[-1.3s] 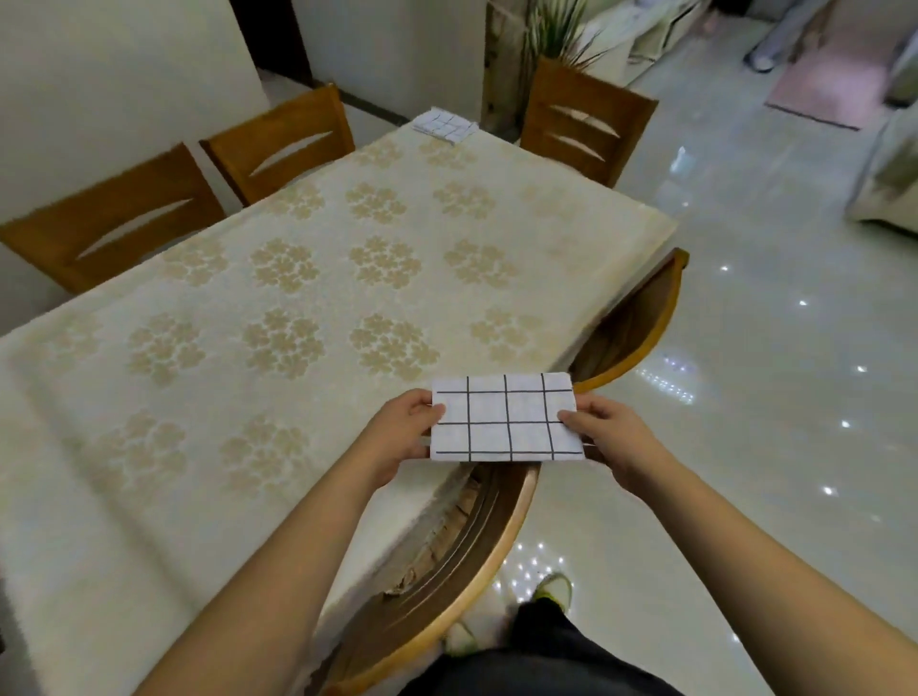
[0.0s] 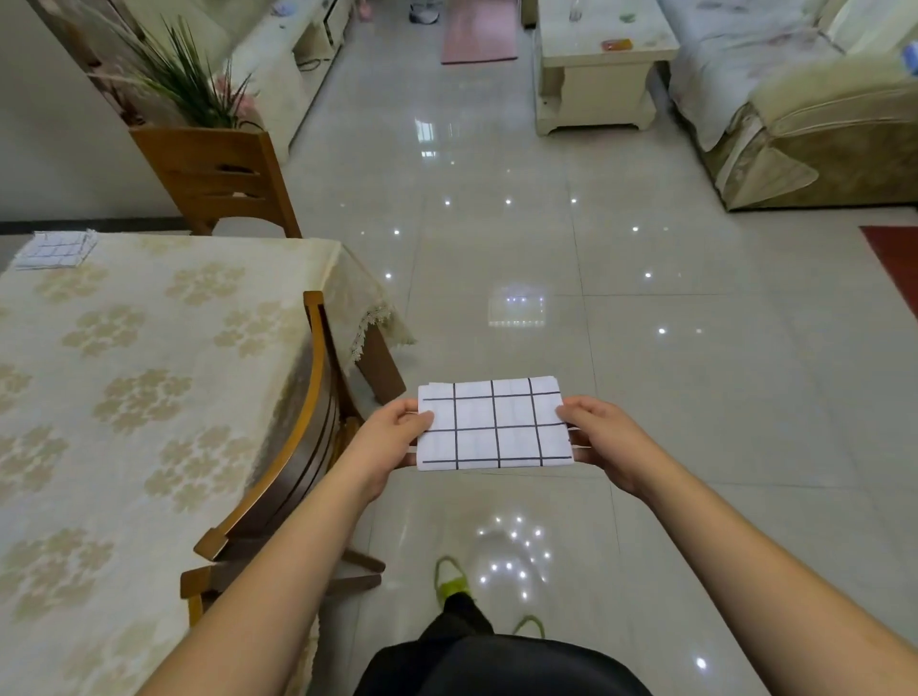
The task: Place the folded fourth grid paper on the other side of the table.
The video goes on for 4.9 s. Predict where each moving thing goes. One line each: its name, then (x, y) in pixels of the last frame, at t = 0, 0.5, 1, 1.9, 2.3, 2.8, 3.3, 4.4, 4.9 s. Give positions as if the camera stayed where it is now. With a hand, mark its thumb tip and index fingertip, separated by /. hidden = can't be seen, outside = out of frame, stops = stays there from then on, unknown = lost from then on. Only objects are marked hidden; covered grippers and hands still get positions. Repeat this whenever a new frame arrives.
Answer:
folded white grid paper: (495, 423) (470, 332) (465, 261) (445, 166) (403, 142) (379, 123) (355, 90) (233, 68) (190, 67)
left hand: (431, 413)/(437, 412) (422, 324)/(425, 322) (421, 255)/(420, 257) (411, 164)/(408, 169) (367, 143)/(370, 145) (344, 127)/(349, 127) (325, 98)/(329, 106) (210, 76)/(212, 79) (173, 73)/(175, 78)
right hand: (557, 411)/(545, 413) (522, 328)/(515, 329) (510, 255)/(506, 258) (479, 155)/(477, 161) (433, 131)/(433, 135) (406, 113)/(404, 116) (377, 75)/(376, 78) (250, 55)/(250, 59) (200, 56)/(200, 58)

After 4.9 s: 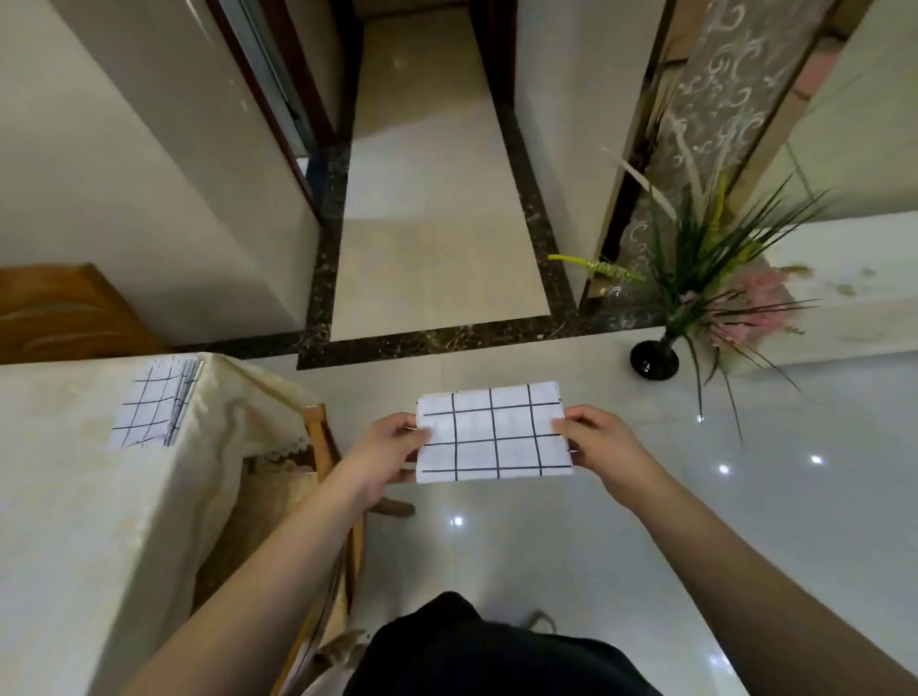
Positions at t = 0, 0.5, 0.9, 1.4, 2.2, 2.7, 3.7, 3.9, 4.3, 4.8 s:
folded white grid paper: (493, 432) (416, 335) (368, 303) (323, 258) (200, 324) (158, 379) (150, 394) (143, 389) (156, 400) (156, 400)
left hand: (430, 429)/(435, 428) (357, 337)/(364, 338) (314, 311)/(321, 317) (281, 278)/(284, 281) (165, 360)/(177, 366) (134, 423)/(138, 425) (103, 446)/(97, 457) (122, 415)/(107, 419) (157, 400)/(134, 409) (161, 405)/(127, 416)
right hand: (554, 423)/(550, 425) (467, 320)/(463, 321) (411, 283)/(409, 285) (354, 237)/(352, 238) (214, 292)/(218, 296) (165, 342)/(168, 345) (152, 364)/(161, 358) (122, 349)/(143, 350) (154, 397)/(137, 401) (154, 393)/(144, 395)

